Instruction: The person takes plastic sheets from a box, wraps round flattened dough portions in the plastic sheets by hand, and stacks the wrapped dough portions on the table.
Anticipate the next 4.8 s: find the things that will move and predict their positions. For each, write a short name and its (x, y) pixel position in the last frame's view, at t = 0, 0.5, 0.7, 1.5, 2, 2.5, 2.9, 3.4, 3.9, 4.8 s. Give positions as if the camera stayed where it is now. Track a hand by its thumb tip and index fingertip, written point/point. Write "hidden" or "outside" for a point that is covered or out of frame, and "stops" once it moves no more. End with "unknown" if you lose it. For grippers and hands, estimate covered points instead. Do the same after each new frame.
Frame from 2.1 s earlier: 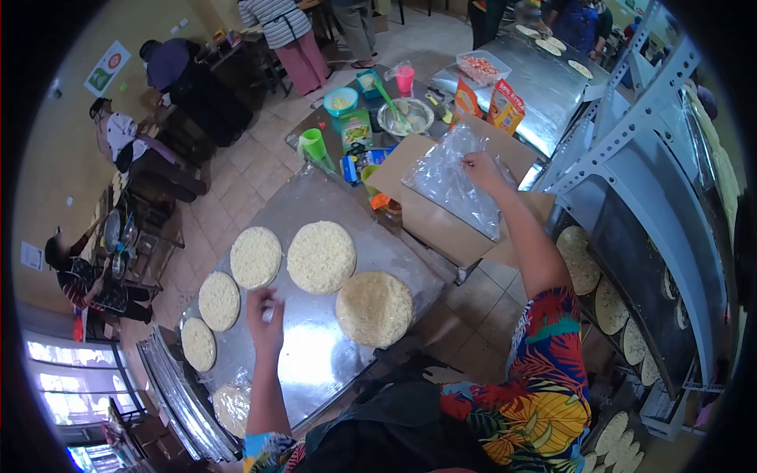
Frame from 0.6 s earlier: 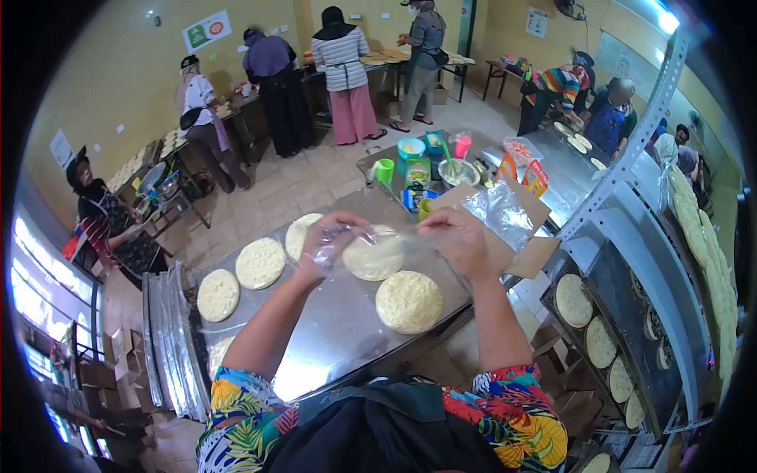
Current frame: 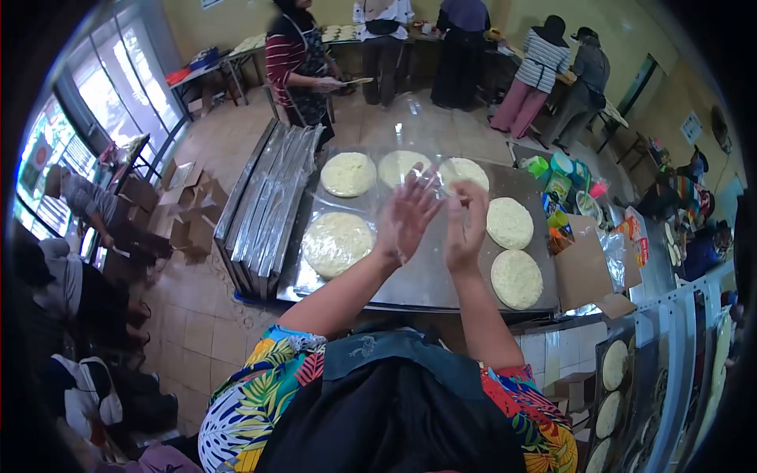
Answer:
clear plastic sheet: (420, 195) (409, 177) (391, 171) (408, 178) (401, 202) (398, 196) (390, 200) (386, 180) (385, 189) (394, 217)
left hand: (395, 186)/(424, 166) (393, 199)/(413, 187) (378, 182)/(398, 165) (387, 188)/(403, 175) (373, 178)/(386, 167) (353, 151)/(354, 142) (352, 175)/(343, 183) (362, 189)/(383, 173) (340, 160)/(351, 151) (346, 169)/(348, 177)
right hand: (423, 216)/(438, 177) (406, 199)/(425, 166) (384, 208)/(404, 170) (403, 190)/(413, 166) (375, 211)/(382, 184) (380, 198)/(377, 175) (378, 200)/(370, 186) (362, 186)/(372, 150) (372, 204)/(369, 175) (385, 191)/(390, 190)

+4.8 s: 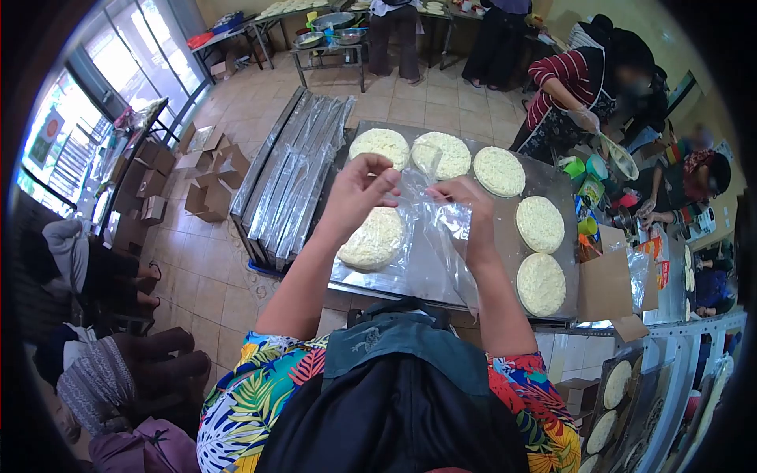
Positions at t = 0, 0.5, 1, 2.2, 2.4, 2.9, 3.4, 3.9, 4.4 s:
clear plastic sheet: (440, 225) (453, 212) (415, 189) (434, 223) (434, 237) (455, 239) (460, 253) (467, 255) (466, 256)
left hand: (389, 164)/(390, 172) (369, 159)/(383, 167) (391, 167)/(411, 163) (394, 185)/(403, 211) (410, 196)/(418, 218) (375, 229)/(381, 229) (400, 261)/(394, 257) (444, 283)/(444, 280) (471, 285)/(466, 272)
right hand: (432, 194)/(438, 193) (478, 180)/(471, 182) (457, 173)/(450, 174) (471, 190)/(462, 198) (501, 193)/(493, 203) (526, 212)/(520, 212) (473, 270)/(468, 265) (481, 273)/(480, 272) (483, 280)/(478, 270)

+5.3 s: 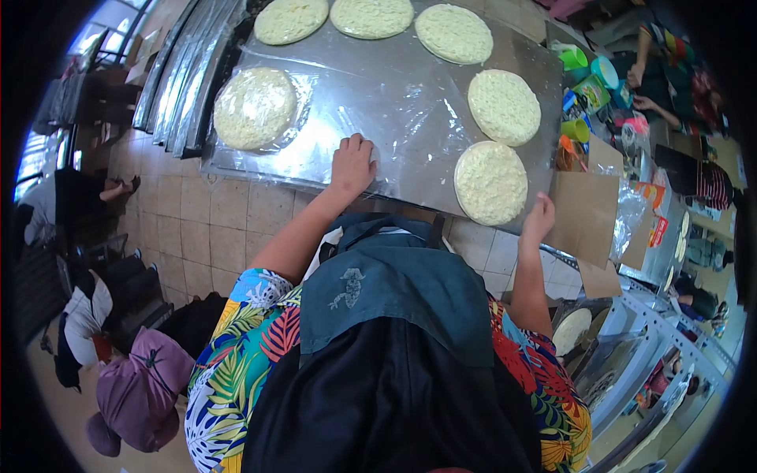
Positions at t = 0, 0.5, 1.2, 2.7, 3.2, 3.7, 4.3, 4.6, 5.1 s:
clear plastic sheet: (384, 136) (393, 139) (395, 138) (342, 170) (387, 144) (394, 142) (358, 151) (356, 155) (373, 145)
round flattened dough: (491, 182) (491, 183) (481, 184) (367, 145) stops
left hand: (373, 169)/(372, 142) (381, 180)/(372, 145) (380, 183)/(367, 149) (315, 192)/(311, 165) (402, 131)/(396, 89) (425, 80)/(423, 80) (349, 97)/(352, 93) (342, 107)/(343, 104) (407, 56)/(409, 58)
right hand: (538, 194)/(539, 192) (533, 209)/(519, 209) (511, 189)/(494, 174) (401, 136)/(381, 129) (484, 163)/(484, 162) (466, 141)/(495, 142) (405, 182)/(407, 178) (407, 195)/(408, 191) (461, 153)/(466, 152)

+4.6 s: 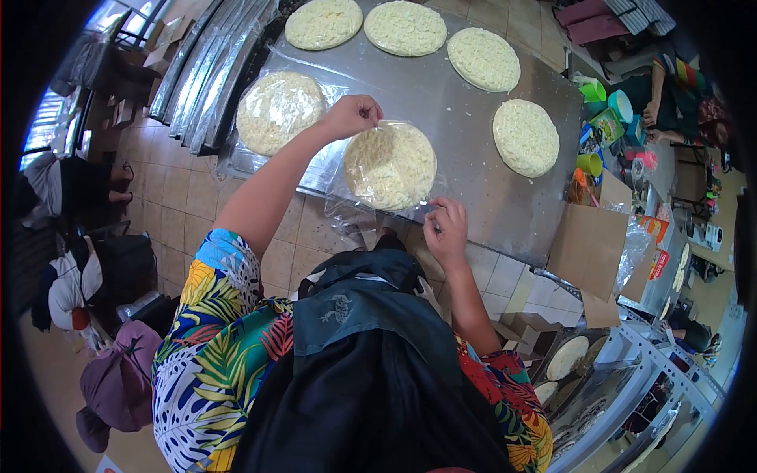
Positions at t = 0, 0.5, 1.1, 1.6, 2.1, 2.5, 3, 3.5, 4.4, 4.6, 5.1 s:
clear plastic sheet: (383, 175) (401, 166) (414, 160) (390, 164) (380, 170) (380, 171) (374, 176) (358, 183) (344, 188) (342, 190) (358, 170)
left hand: (372, 124)/(374, 121) (444, 80)/(444, 83) (467, 93)/(468, 97) (372, 111)/(373, 111) (355, 124)/(359, 121) (353, 128)/(358, 125) (348, 204)/(366, 206) (289, 177)/(289, 176) (270, 173)/(267, 175) (271, 170)/(263, 171) (326, 123)/(325, 120)
right hand: (430, 220)/(432, 217) (485, 182)/(490, 182) (497, 178)/(500, 178) (417, 212)/(419, 208) (406, 223)/(407, 216) (401, 157)/(406, 134) (377, 160)/(377, 142) (335, 236)/(336, 229) (319, 255)/(319, 243) (314, 261)/(313, 253) (375, 223)/(381, 221)

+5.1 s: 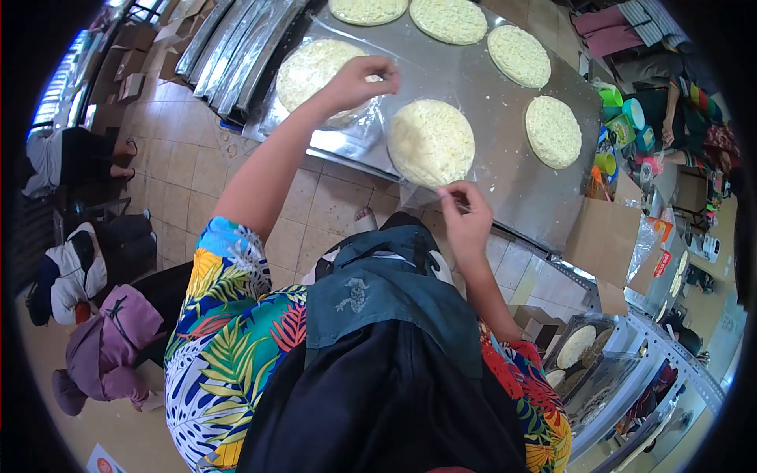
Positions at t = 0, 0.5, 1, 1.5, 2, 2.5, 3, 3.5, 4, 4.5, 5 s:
clear plastic sheet: (426, 140) (435, 143) (435, 144) (432, 140) (431, 145) (431, 146) (431, 145) (432, 144) (360, 75) (300, 70) (309, 66)
round flattened dough: (432, 143) (432, 143) (432, 143) (432, 143) (432, 143) (432, 143) (430, 143) (432, 143) (363, 75) (302, 71) (310, 66)
left hand: (394, 90)/(392, 87) (455, 93)/(459, 94) (448, 99)/(452, 96) (405, 199)/(406, 174) (376, 177)/(379, 158) (367, 203)/(372, 186) (406, 164)/(379, 143) (402, 157)/(397, 148) (335, 125)/(330, 111) (287, 120)/(268, 103) (316, 82)/(309, 62)
right hand: (439, 193)/(445, 191) (479, 168)/(483, 167) (426, 138)/(442, 111) (436, 138)/(444, 116) (419, 203)/(426, 186) (412, 202)/(411, 203) (468, 136)/(474, 130) (454, 133)/(462, 123) (388, 45)/(391, 29) (300, 58)/(301, 29) (302, 62)/(298, 47)

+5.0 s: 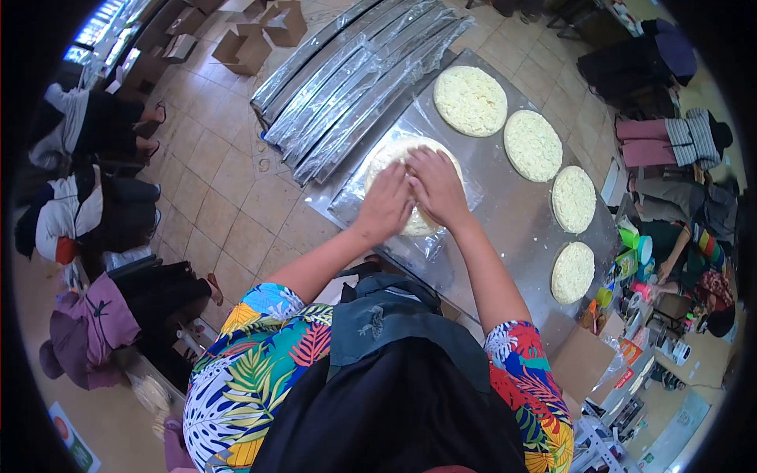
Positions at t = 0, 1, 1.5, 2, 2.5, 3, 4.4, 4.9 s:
clear plastic sheet: (414, 187) (457, 189) stops
round flattened dough: (414, 186) (453, 185) stops
clear plastic sheet: hidden hidden (611, 347) (616, 343) (625, 383) (634, 338) (620, 304) (625, 297)
left hand: (413, 203)/(413, 179) (436, 142)/(423, 103) (609, 275)/(627, 260) (634, 352)/(630, 347) (622, 368)/(621, 364) (650, 349)/(651, 348) (630, 324)/(630, 322) (629, 313)/(629, 313)
right hand: (410, 181)/(410, 158) (614, 306)/(616, 303) (621, 331)/(622, 324) (627, 367)/(629, 364) (633, 427)/(638, 426) (638, 367)/(650, 361) (631, 337)/(643, 330) (632, 337)/(640, 326)

